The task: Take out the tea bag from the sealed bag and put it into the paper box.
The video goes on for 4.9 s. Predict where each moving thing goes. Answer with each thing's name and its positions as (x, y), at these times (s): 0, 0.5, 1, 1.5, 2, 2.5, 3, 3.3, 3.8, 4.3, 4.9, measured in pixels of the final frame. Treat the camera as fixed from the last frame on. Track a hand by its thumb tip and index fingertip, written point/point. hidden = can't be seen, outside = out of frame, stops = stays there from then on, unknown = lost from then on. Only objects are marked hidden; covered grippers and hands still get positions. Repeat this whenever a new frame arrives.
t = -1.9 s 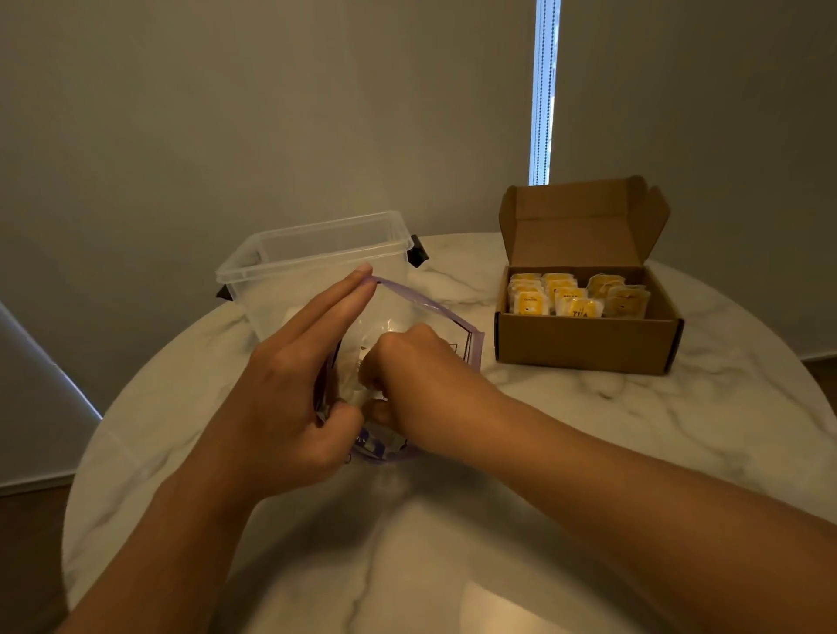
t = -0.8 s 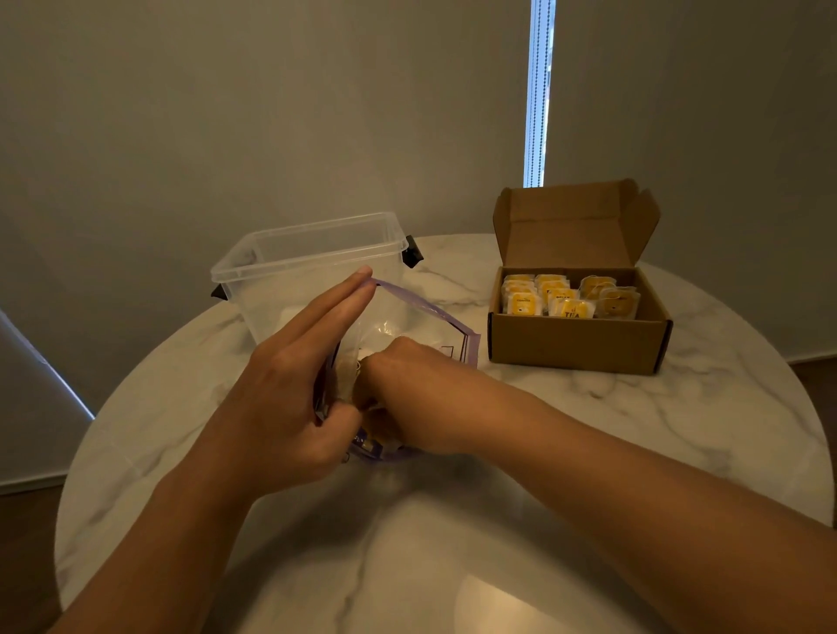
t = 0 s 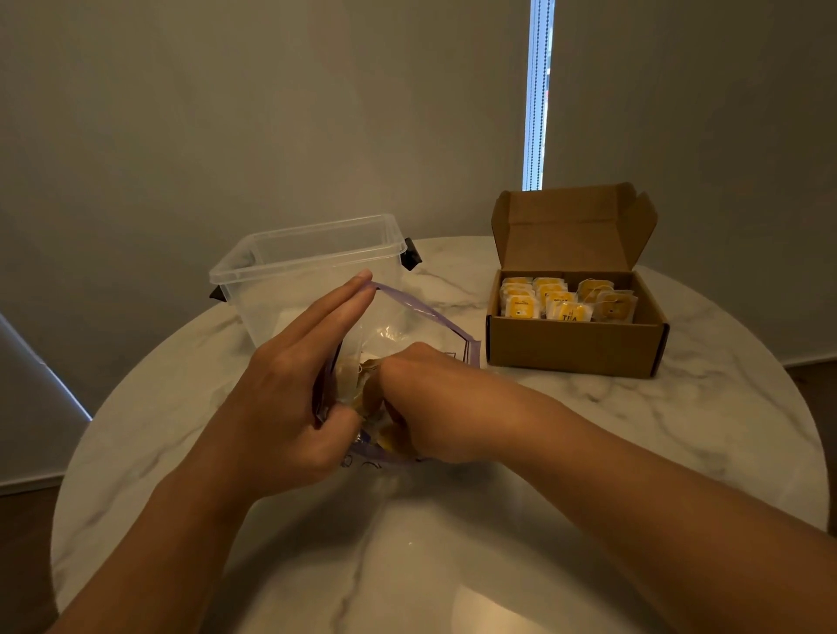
clear zip bag with purple seal: (392, 359) (397, 374) (401, 377) (398, 376) (398, 375) (384, 358) (388, 361) (388, 361) (386, 373) (397, 373) (399, 374)
tea bag with yellow tag: (390, 438) (481, 325) (526, 293) (519, 300) (528, 300) stops
tea bag with yellow tag: hidden hidden hidden hidden hidden hidden hidden hidden (390, 386) (490, 289) (519, 301)
left hand: (349, 394)/(373, 282) (354, 390)/(367, 279) (355, 389)/(371, 281) (355, 390)/(367, 281) (350, 390)/(367, 278) (357, 378)/(366, 274) (347, 388)/(371, 275) (346, 389)/(368, 277) (353, 386)/(368, 276) (362, 381)/(369, 276) (356, 384)/(366, 277)
right hand: (389, 433)/(364, 402) (471, 330)/(460, 309) (517, 285)/(514, 277) (515, 301)/(517, 285) (534, 271)/(535, 258) (381, 399)/(359, 382) (378, 390)/(370, 385) (387, 404)/(379, 385) (390, 344)/(371, 342) (512, 264)/(501, 250) (533, 296)/(530, 295)

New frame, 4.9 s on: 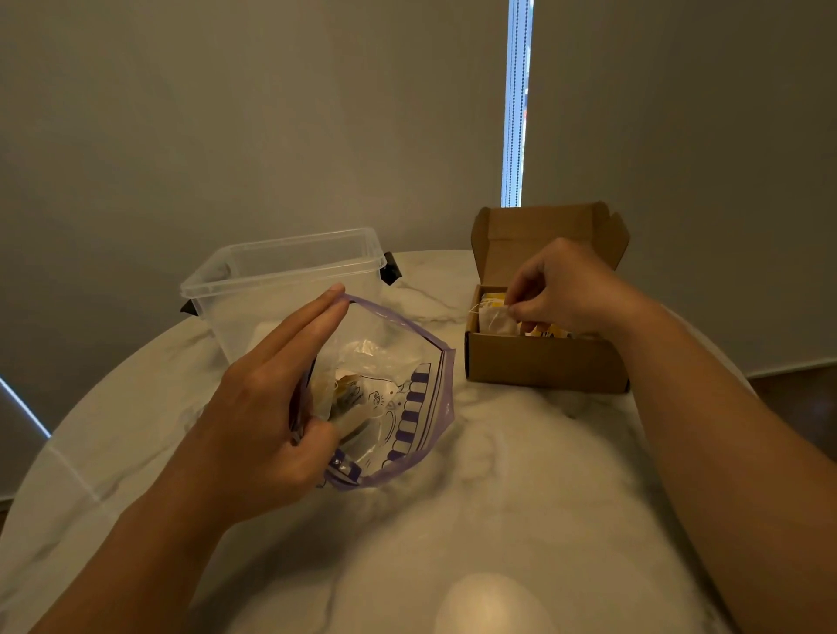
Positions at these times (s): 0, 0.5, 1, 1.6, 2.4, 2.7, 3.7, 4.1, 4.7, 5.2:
clear zip bag with purple seal: (374, 393) (373, 394) (374, 395) (371, 391) (363, 385) (367, 393) (381, 398) (378, 395) (373, 367) (370, 397)
tea bag with yellow tag: hidden hidden hidden hidden hidden hidden (559, 318) (546, 331) stops
left hand: (329, 405)/(342, 294) (329, 405)/(342, 294) (328, 406)/(344, 294) (326, 407)/(340, 292) (324, 408)/(347, 296) (326, 411)/(347, 297) (334, 411)/(351, 297) (327, 409)/(349, 296) (351, 375)/(386, 277) (341, 451)/(384, 307)
right hand: (511, 312)/(508, 311) (517, 292)/(516, 287) (517, 303)/(517, 302) (476, 286)/(476, 278) (368, 413)/(347, 389) (386, 394)/(363, 385) (560, 307)/(555, 295) (563, 301)/(559, 279) (435, 311)/(433, 306) (377, 388)/(353, 378)

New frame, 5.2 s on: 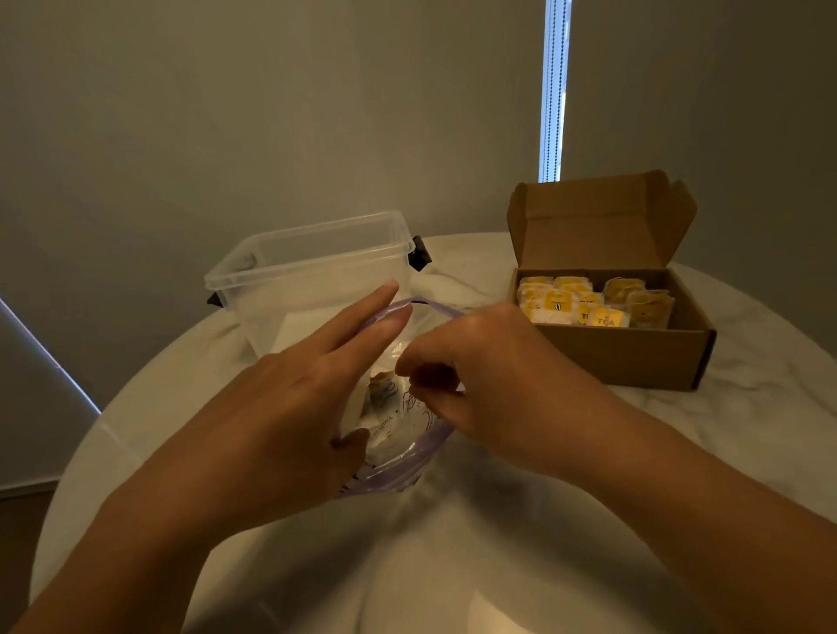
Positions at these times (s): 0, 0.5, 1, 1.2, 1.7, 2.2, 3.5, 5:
clear zip bag with purple seal: (399, 396) (400, 390) (404, 381) (396, 383) (412, 386) (417, 387) (374, 461) (368, 454)
tea bag with yellow tag: hidden hidden hidden hidden (514, 357) (631, 290) (647, 314) (647, 314)
left hand: (369, 453)/(412, 295) (365, 426)/(422, 293) (369, 415)/(413, 284) (365, 417)/(406, 280) (372, 423)/(404, 290) (374, 441)/(410, 300) (280, 568)/(373, 458) (287, 549)/(357, 435)
right hand: (406, 386)/(380, 374) (388, 412)/(389, 383) (386, 377)/(378, 376) (401, 400)/(390, 380) (525, 338)/(522, 336) (632, 265)/(615, 265) (372, 339)/(376, 345) (372, 274)/(364, 278)

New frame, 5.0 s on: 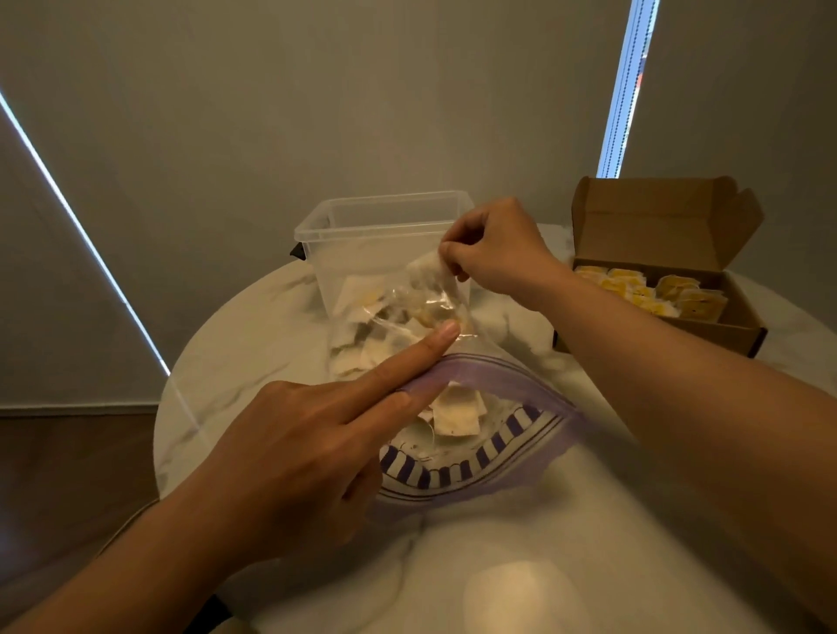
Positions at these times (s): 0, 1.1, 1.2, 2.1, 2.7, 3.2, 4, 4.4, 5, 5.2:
clear zip bag with purple seal: (438, 392) (452, 368) (449, 366) (467, 381) (513, 387) (489, 383) (499, 377) (490, 381) (476, 383) (496, 389)
tea bag with yellow tag: hidden hidden hidden hidden (494, 442) (480, 445) (474, 438) (501, 431) (533, 411) (643, 261)
left hand: (379, 448)/(448, 364) (365, 440)/(435, 368) (365, 440)/(433, 372) (375, 440)/(442, 351) (453, 396)/(522, 300) (436, 410)/(508, 325) (437, 405)/(509, 318) (440, 406)/(506, 320) (441, 398)/(508, 310) (446, 405)/(509, 315)
right hand: (448, 243)/(442, 246) (468, 202)/(464, 205) (461, 201)/(456, 204) (467, 232)/(464, 229) (628, 212)/(622, 213) (477, 439)/(459, 436) (475, 464)/(457, 427) (500, 428)/(468, 411) (547, 394)/(532, 363) (670, 239)/(662, 199)

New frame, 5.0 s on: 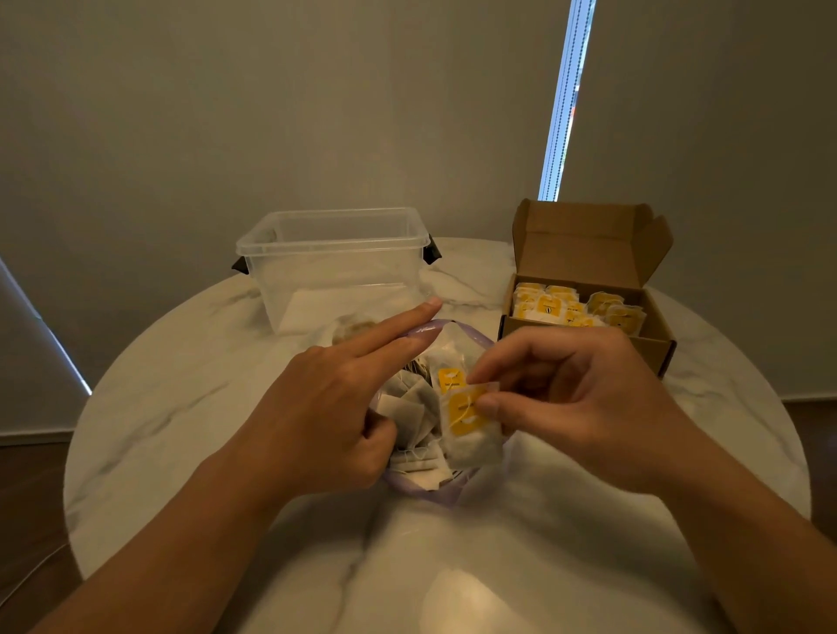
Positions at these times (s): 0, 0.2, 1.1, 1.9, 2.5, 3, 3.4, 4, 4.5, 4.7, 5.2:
clear zip bag with purple seal: (418, 399) (439, 404) (449, 402) (447, 400) (421, 398) (425, 399) (428, 396) (434, 399) (448, 395) (455, 398) (460, 397)
tea bag with yellow tag: (469, 425) (562, 283) (580, 312) stops
tea bag with yellow tag: (450, 378) (450, 378) (450, 378) (450, 378) (463, 380) (460, 378) (462, 381) (511, 418) (663, 281) (638, 294) (620, 318)
left hand: (385, 415)/(450, 327) (390, 422)/(451, 331) (394, 423)/(462, 339) (409, 405)/(456, 320) (429, 428)/(478, 340) (430, 426)/(482, 339) (432, 428)/(479, 342) (429, 412)/(473, 328) (437, 422)/(479, 345) stops
right hand: (483, 408)/(469, 379) (586, 263)/(579, 228) (579, 307)/(576, 294) (500, 371)/(494, 355) (474, 400)/(473, 380) (466, 397)/(456, 379) (473, 388)/(471, 362) (509, 415)/(513, 389) (683, 280)/(685, 249) (648, 283)/(640, 266) (625, 315)/(604, 306)

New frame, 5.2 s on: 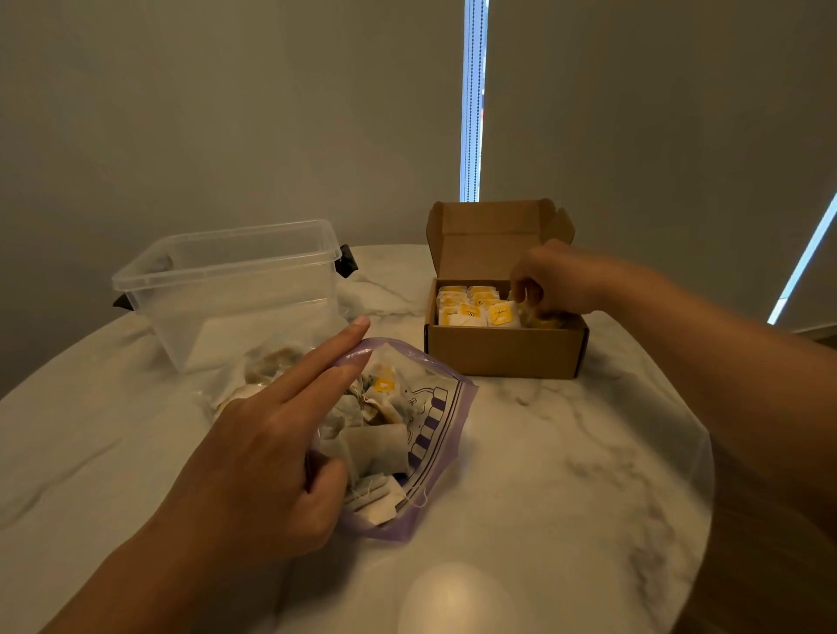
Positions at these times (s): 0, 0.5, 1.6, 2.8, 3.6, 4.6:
clear zip bag with purple seal: (369, 425) (366, 435) (338, 431) (335, 429) (359, 431) (352, 440)
tea bag with yellow tag: hidden hidden (334, 449) (351, 455) (541, 276) (523, 327)
left hand: (343, 461)/(390, 368) (333, 464)/(382, 373) (319, 473)/(374, 371) (319, 462)/(367, 358) (320, 477)/(381, 378) (327, 476)/(380, 372)
right hand: (542, 309)/(522, 302) (515, 327)/(510, 307) (325, 445)/(327, 436) (357, 480)/(362, 480) (543, 257)/(542, 250) (460, 415)/(451, 399)

